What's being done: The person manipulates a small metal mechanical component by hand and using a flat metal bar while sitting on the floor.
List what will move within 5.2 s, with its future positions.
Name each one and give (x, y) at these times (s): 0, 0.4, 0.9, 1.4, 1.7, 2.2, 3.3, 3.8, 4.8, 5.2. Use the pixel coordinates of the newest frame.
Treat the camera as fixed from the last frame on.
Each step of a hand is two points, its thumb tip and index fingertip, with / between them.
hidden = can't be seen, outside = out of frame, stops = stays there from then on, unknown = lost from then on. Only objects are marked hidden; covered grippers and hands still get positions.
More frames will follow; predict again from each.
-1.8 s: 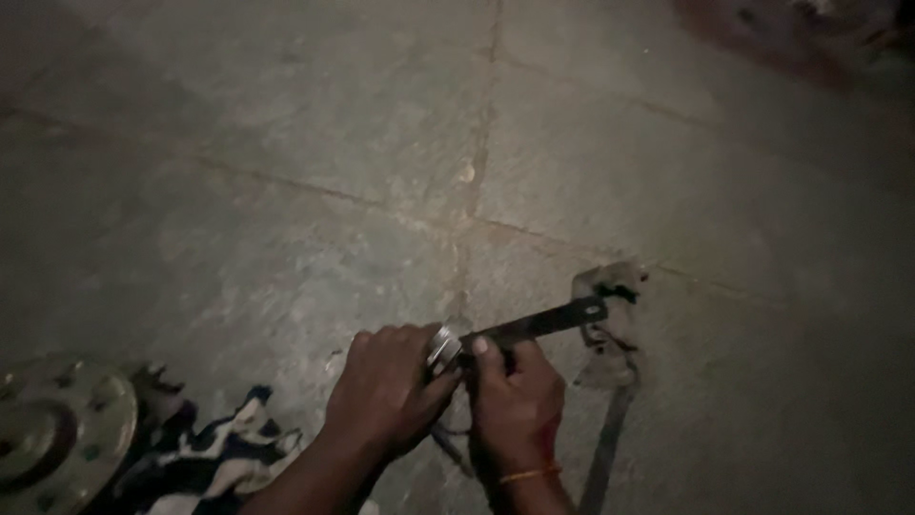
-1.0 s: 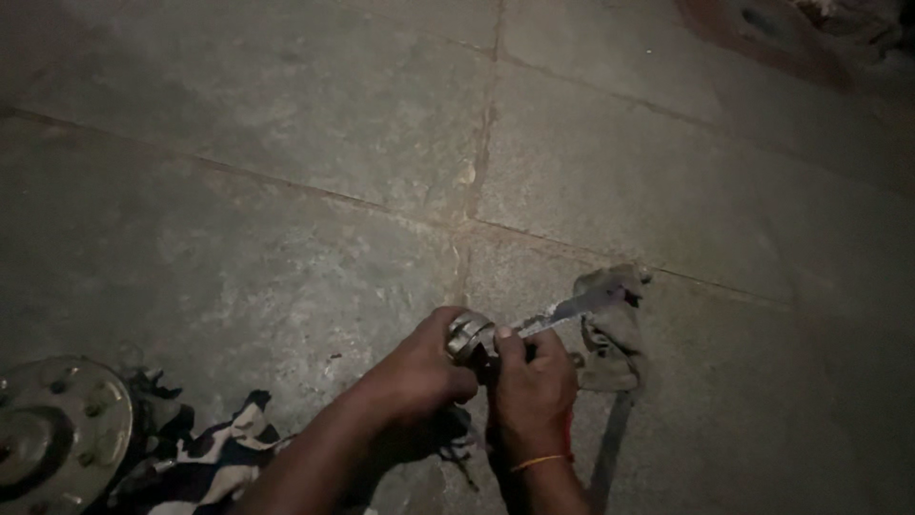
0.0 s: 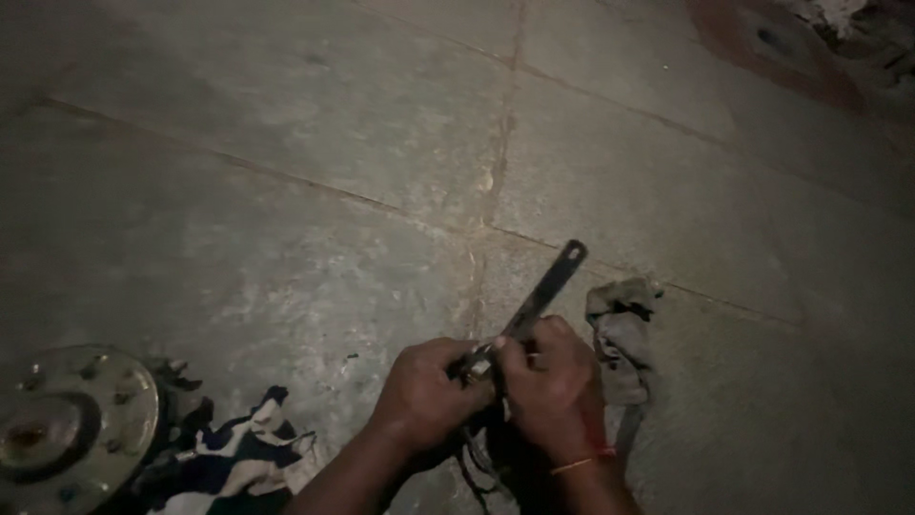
small round metal motor housing with wires: (476, 365) (478, 364) (472, 370) (485, 379) (497, 391) (463, 385) (420, 372) (432, 371) (428, 381) (428, 382)
short flat metal blade with a hole: (540, 298) (535, 291) (511, 294) (549, 317) (576, 345) (563, 371) (543, 342) (548, 347) (528, 374) (503, 360)
left hand: (491, 386)/(480, 355) (488, 388)/(481, 355) (483, 384)/(478, 354) (489, 403)/(493, 383) (485, 399)/(488, 342) (465, 346)/(469, 338) (436, 403)/(427, 314) (442, 397)/(431, 318) (441, 407)/(425, 337) (436, 402)/(423, 342)
right hand: (501, 347)/(511, 346) (503, 339)/(519, 346) (484, 350)/(501, 350) (523, 338)/(516, 358) (541, 347)/(526, 358) (523, 355)/(501, 361) (491, 354)/(492, 371) (494, 359)/(491, 370) (485, 362)/(481, 369) (469, 361)/(476, 400)

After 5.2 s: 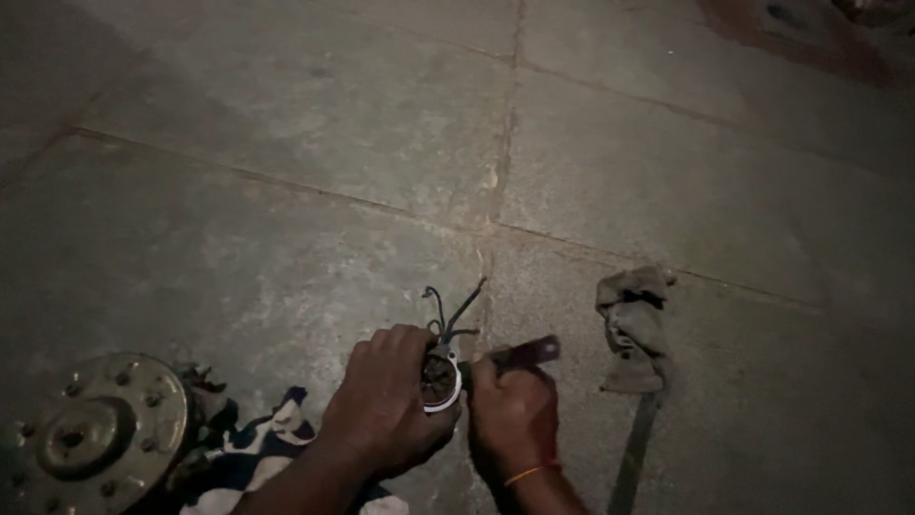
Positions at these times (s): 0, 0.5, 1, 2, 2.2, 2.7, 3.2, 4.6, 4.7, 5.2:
short flat metal blade with a hole: (515, 358) (514, 345) (550, 352) (516, 343) (516, 353) (523, 360) (519, 342) (456, 394) (474, 407) (472, 383)
left hand: (447, 400)/(432, 342) (440, 394)/(421, 357) (446, 398)/(431, 344) (440, 398)/(422, 356) (449, 398)/(430, 336) (448, 400)/(429, 340) stops
right hand: (480, 359)/(489, 398) (480, 348)/(478, 380) (504, 342)/(490, 381) (481, 343)/(490, 370) (475, 350)/(487, 374) (479, 361)/(481, 394) (480, 346)/(493, 385) (440, 388)/(437, 368) (441, 394)/(439, 381) (448, 388)/(431, 372)

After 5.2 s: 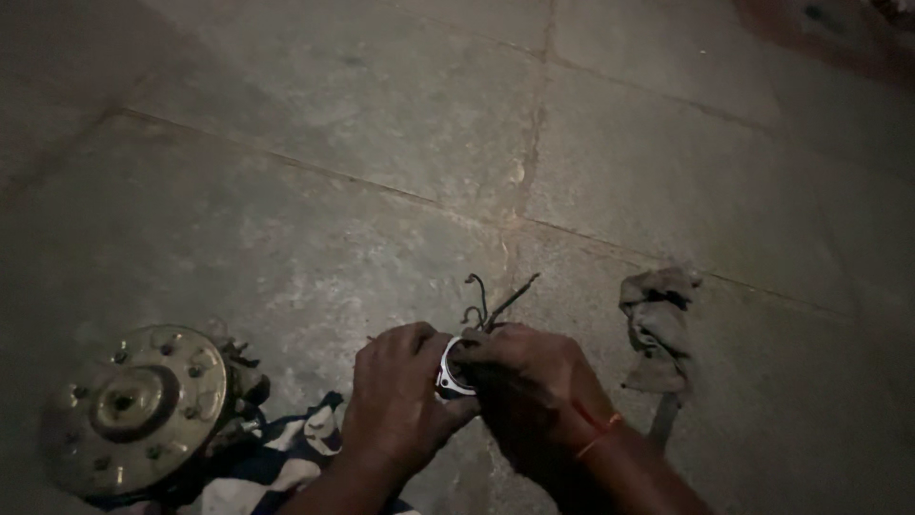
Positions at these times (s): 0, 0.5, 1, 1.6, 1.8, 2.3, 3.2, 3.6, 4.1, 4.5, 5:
small round metal motor housing with wires: (462, 365) (463, 372) (463, 369) (465, 373) (469, 374) (471, 375) (471, 372) (471, 373) (470, 372) (479, 372) (480, 371)
short flat metal blade with a hole: (508, 382) (511, 374) (501, 401) (519, 373) (518, 397) (540, 344) (547, 343) (548, 346) (512, 380) (560, 352) (546, 377)
right hand: (484, 386)/(467, 368) (488, 377)/(491, 370) (485, 391)/(472, 376) (485, 383)/(481, 367) (491, 400)/(488, 375) (490, 361)/(513, 385) (490, 356)/(504, 377) (497, 360)/(504, 374) (479, 378)/(485, 376) (515, 357)/(510, 373) (522, 397)/(516, 387)

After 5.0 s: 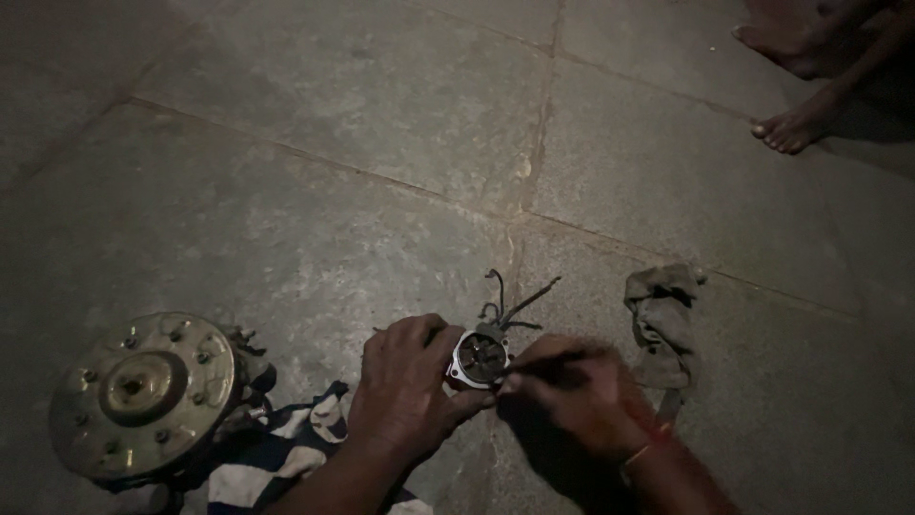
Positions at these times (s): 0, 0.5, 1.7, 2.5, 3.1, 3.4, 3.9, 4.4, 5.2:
small round metal motor housing with wires: (480, 358) (476, 358) (472, 361) (469, 360) (465, 359) (469, 356) (475, 349) (467, 351) (456, 354)
short flat metal blade with a hole: (546, 363) (575, 316) (565, 322) stops
left hand: (488, 404)/(464, 324) (484, 409)/(461, 326) (475, 401)/(465, 327) (470, 401)/(459, 326) (469, 400)/(457, 330) (469, 392)/(460, 329) (466, 395)/(458, 325) (479, 387)/(450, 312) (476, 397)/(450, 311)
right hand: (523, 384)/(516, 374) (545, 350)/(565, 373) (487, 387)/(479, 367) (468, 394)/(477, 359) (482, 372)/(476, 365) (475, 375)/(458, 363) (470, 379)/(450, 348) (515, 367)/(510, 364) (487, 376)/(456, 349)

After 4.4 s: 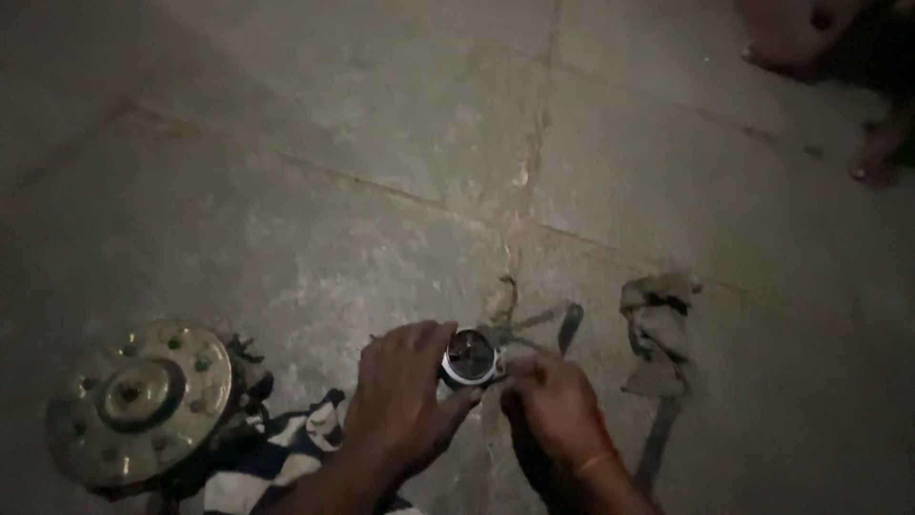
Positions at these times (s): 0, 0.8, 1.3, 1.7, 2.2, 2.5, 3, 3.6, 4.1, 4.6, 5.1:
small round metal motor housing with wires: (469, 358) (458, 360) (463, 361) (462, 362) (457, 367) (443, 361) (451, 360) (461, 355) (458, 360) (458, 362) (465, 367)
dirty grey rag: (658, 333) (658, 333) (658, 333) (657, 315) (576, 367) (553, 372) (559, 362) (582, 363) (578, 360) (588, 359) (604, 361)
left hand: (481, 393)/(453, 318) (477, 403)/(452, 318) (474, 402)/(449, 327) (475, 401)/(452, 326) (461, 394)/(454, 335) (444, 371)/(447, 336) (452, 369)/(454, 340) (452, 375)/(455, 334) (447, 392)/(450, 329) (466, 397)/(451, 350) (475, 408)/(456, 336)
right hand: (517, 374)/(511, 370) (489, 383)/(459, 355) (593, 367)/(598, 364) (648, 355)/(656, 356) (473, 365)/(497, 332) (447, 404)/(435, 324) (436, 377)/(465, 318) (459, 405)/(424, 329) (467, 396)/(445, 323) (470, 379)/(462, 334) (473, 359)/(467, 330)

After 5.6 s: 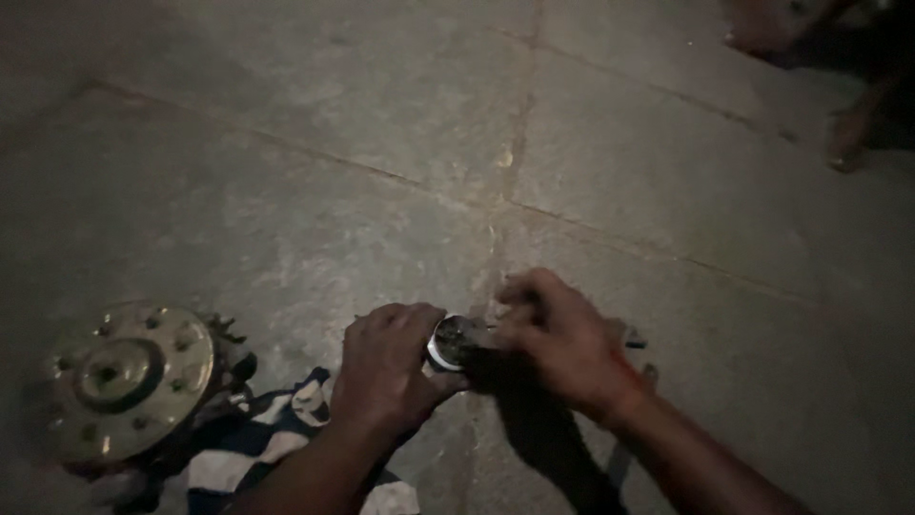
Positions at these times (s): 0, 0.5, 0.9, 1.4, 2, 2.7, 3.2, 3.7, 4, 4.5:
small round metal motor housing with wires: (452, 343) (451, 344) (458, 347) (459, 356) (462, 353) (461, 356) (466, 360) stops
short flat metal blade with a hole: (543, 301) (543, 301) (543, 301) (543, 301) (549, 312) (538, 328) (568, 309) (556, 289) (546, 297) (548, 313)
dirty grey rag: (500, 343) (569, 351) (630, 331) (634, 338) (647, 340) stops
left hand: (463, 386)/(446, 314) (468, 382)/(438, 302) (465, 380)/(449, 318) (472, 406)/(438, 350) (477, 396)/(456, 328) (470, 393)/(452, 331) (477, 402)/(458, 321) (475, 396)/(456, 324) (473, 400)/(458, 328) (475, 395)/(458, 331)
right hand: (515, 331)/(510, 305) (569, 410)/(568, 403) (694, 349)/(702, 346) (581, 375)/(588, 374) (536, 365)/(557, 366) (534, 352)/(540, 355) (530, 330)/(529, 333) (506, 315)/(510, 328) (510, 316)/(509, 323) (518, 331)/(520, 334)

